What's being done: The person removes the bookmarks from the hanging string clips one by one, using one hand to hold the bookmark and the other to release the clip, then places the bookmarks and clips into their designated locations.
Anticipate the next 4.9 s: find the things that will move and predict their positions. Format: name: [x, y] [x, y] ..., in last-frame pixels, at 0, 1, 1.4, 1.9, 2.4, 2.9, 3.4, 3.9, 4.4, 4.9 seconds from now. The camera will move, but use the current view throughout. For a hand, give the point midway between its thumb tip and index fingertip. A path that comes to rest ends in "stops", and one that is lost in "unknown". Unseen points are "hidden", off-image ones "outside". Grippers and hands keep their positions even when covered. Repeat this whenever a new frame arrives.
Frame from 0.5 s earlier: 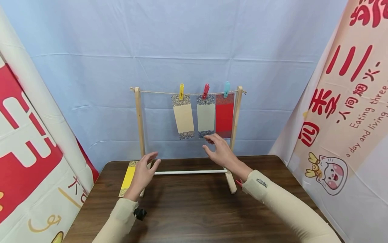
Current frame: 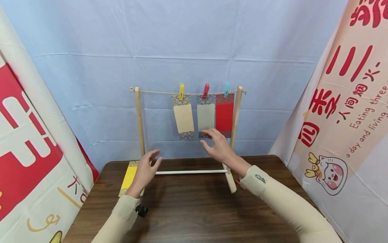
left hand: [166, 154] [170, 148] [171, 146] [171, 145] [173, 143] [173, 142] [175, 142] [176, 141] [178, 140] [180, 139]
right hand: [205, 137] [203, 127] [201, 123] [198, 115] [195, 109] [192, 102] [190, 94] [188, 88] [186, 86] [184, 86]

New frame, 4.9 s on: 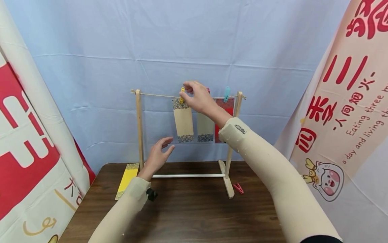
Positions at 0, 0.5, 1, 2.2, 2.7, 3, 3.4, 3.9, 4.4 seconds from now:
left hand: [179, 142] [182, 142] [184, 141] [187, 143] [186, 144] [186, 144] [185, 143] stops

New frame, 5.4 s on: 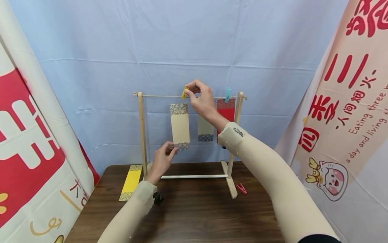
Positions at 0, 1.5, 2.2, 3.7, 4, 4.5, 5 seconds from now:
cream bookmark with patterned ends: [180, 128] [174, 133] [171, 136] [163, 139] [161, 140] [158, 141] [155, 143]
yellow clothespin: [185, 93] [192, 95] [198, 101] [212, 115] [212, 117] [213, 119] [214, 122]
left hand: [182, 147] [176, 153] [173, 156] [166, 160] [164, 161] [162, 162] [159, 164]
right hand: [190, 90] [198, 94] [203, 99] [217, 113] [218, 115] [219, 117] [219, 120]

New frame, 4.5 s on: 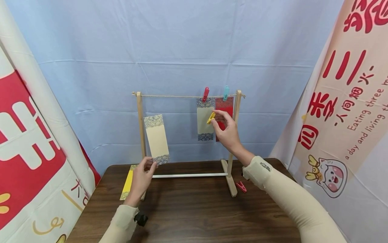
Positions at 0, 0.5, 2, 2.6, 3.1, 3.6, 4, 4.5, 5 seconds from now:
cream bookmark with patterned ends: [158, 140] [155, 142] [149, 149] [146, 153] [141, 155] [137, 156] [136, 158] [132, 160] [129, 163]
yellow clothespin: [211, 118] [212, 121] [217, 132] [219, 137] [222, 140] [225, 145] [227, 148] [232, 152] [234, 156]
left hand: [161, 161] [159, 163] [152, 170] [149, 173] [142, 175] [138, 178] [136, 179] [133, 181] [130, 183]
right hand: [217, 116] [218, 118] [223, 130] [224, 135] [227, 139] [230, 143] [232, 147] [236, 151] [239, 154]

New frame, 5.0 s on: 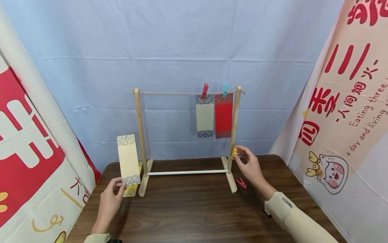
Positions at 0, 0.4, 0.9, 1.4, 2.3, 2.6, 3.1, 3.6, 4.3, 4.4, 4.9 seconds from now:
cream bookmark with patterned ends: [129, 161] [126, 163] [125, 165] [126, 168] [129, 174] [131, 175] [132, 176] stops
yellow clothespin: [234, 153] [236, 157] [240, 161] [242, 163] [245, 169] [245, 171] [247, 174] [248, 176] stops
left hand: [129, 181] [126, 183] [124, 185] [122, 187] [123, 191] stops
right hand: [239, 152] [241, 154] [244, 158] [247, 161] [249, 168] [250, 170] [251, 174] stops

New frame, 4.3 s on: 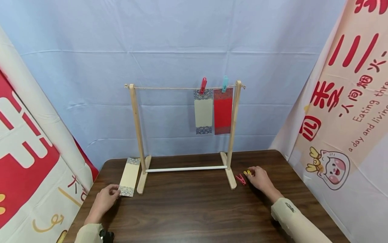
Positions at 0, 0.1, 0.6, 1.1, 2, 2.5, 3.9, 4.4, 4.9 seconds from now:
left hand: [124, 188] [124, 188] [124, 188] [123, 189] [124, 190] [126, 188] [141, 176] [149, 170] [157, 165]
right hand: [251, 172] [251, 173] [250, 173] [250, 173] [252, 173] [251, 170] [245, 155] [243, 151] [242, 147]

